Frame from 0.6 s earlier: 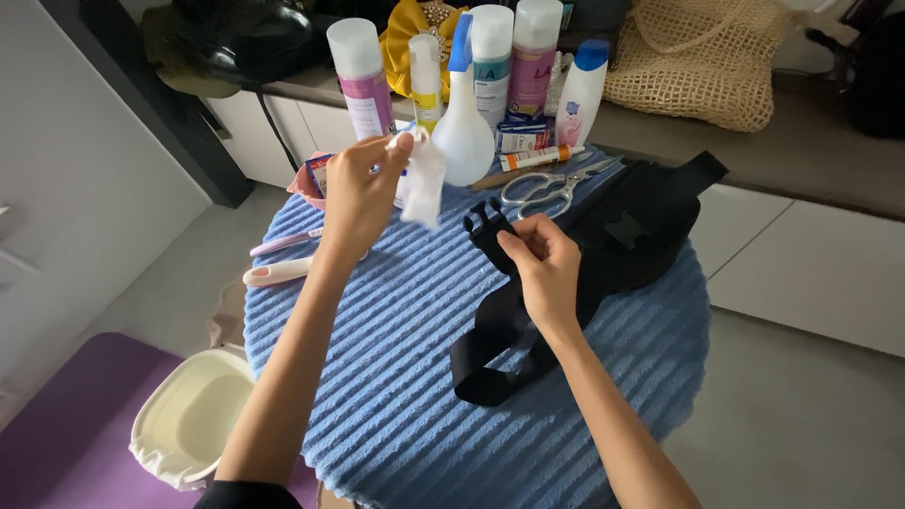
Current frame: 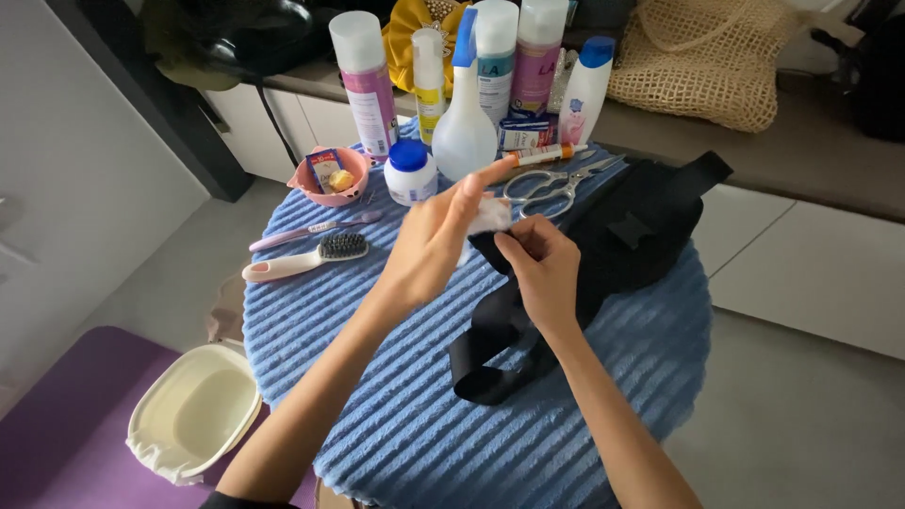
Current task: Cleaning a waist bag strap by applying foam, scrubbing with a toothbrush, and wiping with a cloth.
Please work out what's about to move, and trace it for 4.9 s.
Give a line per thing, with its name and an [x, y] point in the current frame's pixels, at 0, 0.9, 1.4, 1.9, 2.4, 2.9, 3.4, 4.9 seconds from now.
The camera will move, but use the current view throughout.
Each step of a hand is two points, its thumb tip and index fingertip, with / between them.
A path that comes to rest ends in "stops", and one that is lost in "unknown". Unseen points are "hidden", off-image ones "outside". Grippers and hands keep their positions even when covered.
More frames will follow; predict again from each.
white wiping cloth: [486, 216] [478, 239] [459, 248] [481, 233] [472, 220] [463, 213] [400, 191] [509, 235]
left hand: [470, 178]/[511, 164] [481, 224]/[472, 216] [464, 212]/[471, 212] [478, 226]/[476, 220] [461, 214]/[466, 231] [457, 213]/[454, 221] [383, 197]/[388, 208] [478, 243]/[496, 218]
right hand: [501, 238]/[503, 242] [490, 245]/[493, 247] [490, 242]/[490, 245] [503, 238]/[502, 239] [499, 240]/[497, 238] [486, 242]/[489, 244] [452, 280]/[473, 243] [512, 229]/[501, 209]

